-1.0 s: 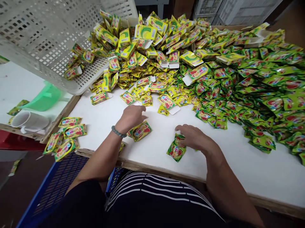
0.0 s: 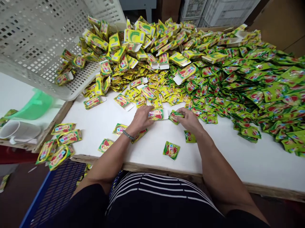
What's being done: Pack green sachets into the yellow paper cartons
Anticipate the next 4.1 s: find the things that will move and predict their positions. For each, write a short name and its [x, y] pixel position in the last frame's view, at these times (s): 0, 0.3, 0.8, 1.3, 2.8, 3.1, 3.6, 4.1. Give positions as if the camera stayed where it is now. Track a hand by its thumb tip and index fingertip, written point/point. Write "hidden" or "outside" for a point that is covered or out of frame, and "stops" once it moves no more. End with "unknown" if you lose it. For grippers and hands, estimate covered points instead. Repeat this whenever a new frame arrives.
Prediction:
yellow paper carton: [155, 114] [157, 117] [153, 115] [143, 111] [160, 121] [159, 123] [157, 119] [156, 122]
green sachet: [175, 123] [173, 117] [165, 114] [152, 108] hidden hidden hidden hidden
left hand: [152, 120]/[154, 109] [153, 122]/[157, 111] [150, 122]/[154, 109] [140, 117]/[142, 106] [168, 122]/[164, 120] [166, 119]/[161, 117] [162, 113]/[155, 105] [163, 119]/[156, 110]

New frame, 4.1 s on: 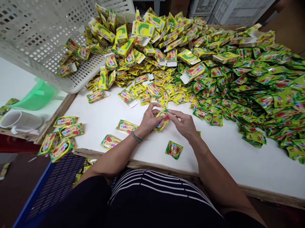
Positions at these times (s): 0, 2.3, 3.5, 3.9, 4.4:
yellow paper carton: [162, 120] hidden [85, 129] stops
yellow paper carton: [96, 96] [113, 100] [164, 130] [168, 122] [167, 127]
small yellow sachet: hidden [162, 103] [181, 114] [174, 119] [170, 119]
left hand: [169, 117]/[162, 108] [122, 111]/[119, 106] [160, 133]/[159, 117] [163, 127]/[163, 116] [168, 124]/[163, 120]
right hand: [169, 114]/[166, 111] [175, 111]/[172, 107] [180, 113]/[183, 116] [174, 117]/[177, 117] [170, 119]/[172, 119]

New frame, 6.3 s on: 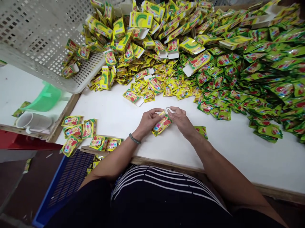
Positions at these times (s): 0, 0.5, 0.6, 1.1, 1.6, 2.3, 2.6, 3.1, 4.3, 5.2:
yellow paper carton: [162, 124] [159, 121] [159, 121] [162, 122] [159, 123] [126, 131] stops
yellow paper carton: [132, 96] [132, 96] [132, 96] [132, 96] [132, 96] [132, 96] [135, 98] [164, 112] [161, 110] [164, 116]
green sachet: [201, 132] [201, 132] [201, 132] [201, 132] [201, 132] [201, 132] [189, 129] [192, 109] hidden hidden
small yellow sachet: hidden hidden hidden hidden hidden hidden hidden hidden [177, 91] [176, 114]
left hand: [167, 115]/[164, 112] [166, 115]/[162, 109] [166, 116]/[162, 109] [168, 117]/[160, 110] [163, 113]/[160, 110] [129, 117]/[132, 106] [134, 106]/[135, 96] [165, 119]/[162, 110] [162, 116]/[159, 104] [166, 123]/[168, 112]
right hand: [168, 113]/[163, 120] [166, 115]/[163, 115] [167, 114]/[165, 108] [167, 113]/[165, 112] [169, 118]/[164, 115] [197, 133]/[197, 123] [184, 128]/[191, 128] [183, 106]/[184, 105] [177, 92]/[181, 90] [174, 114]/[175, 113]

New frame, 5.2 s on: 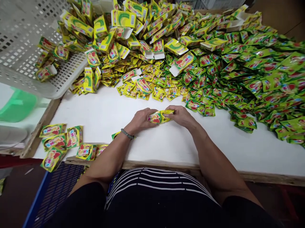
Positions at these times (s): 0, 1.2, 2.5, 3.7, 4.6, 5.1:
yellow paper carton: [155, 118] [152, 123] [151, 117] [151, 120] [118, 126] [118, 126]
left hand: [157, 124]/[158, 113] [161, 121]/[159, 114] [157, 111]/[148, 103] [155, 110]/[150, 106] [132, 102]/[127, 102] [166, 102]/[158, 98]
right hand: [164, 115]/[165, 114] [162, 115]/[166, 104] [157, 111]/[157, 106] [159, 113]/[155, 110] [178, 109]/[177, 104] unknown

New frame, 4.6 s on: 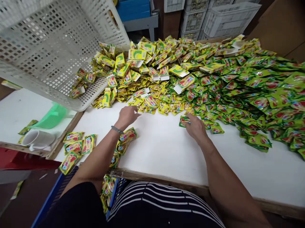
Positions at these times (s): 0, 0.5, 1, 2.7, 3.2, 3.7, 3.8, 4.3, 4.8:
yellow paper carton: [151, 101] [151, 101] [151, 101] [167, 126] [162, 134] [164, 130] [163, 130] [161, 128] [164, 130]
green sachet: [184, 121] [180, 120] [175, 120] hidden [172, 123] [169, 123] hidden hidden hidden
left hand: [141, 115]/[137, 115] [172, 116]/[164, 112] [177, 118]/[168, 117] [168, 133]/[170, 121] [170, 134]/[169, 129] [171, 129]/[168, 125] [171, 128]/[167, 123] [168, 126]/[163, 118] [170, 129]/[162, 119]

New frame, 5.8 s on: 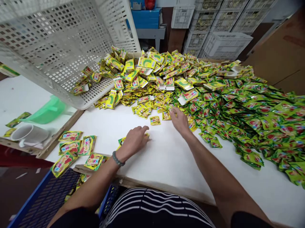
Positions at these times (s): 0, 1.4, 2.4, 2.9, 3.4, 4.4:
yellow paper carton: [145, 134] [118, 134] stops
yellow paper carton: [111, 99] [111, 99] [111, 99] [111, 99] [134, 100] [170, 138]
green sachet: hidden [183, 132] [177, 132] [177, 135] [178, 134] [184, 133]
right hand: [167, 111]/[168, 108] [183, 131]/[185, 130] [179, 131]/[181, 134] [175, 135]/[178, 134] [176, 133]/[178, 133] [179, 133]/[183, 136]

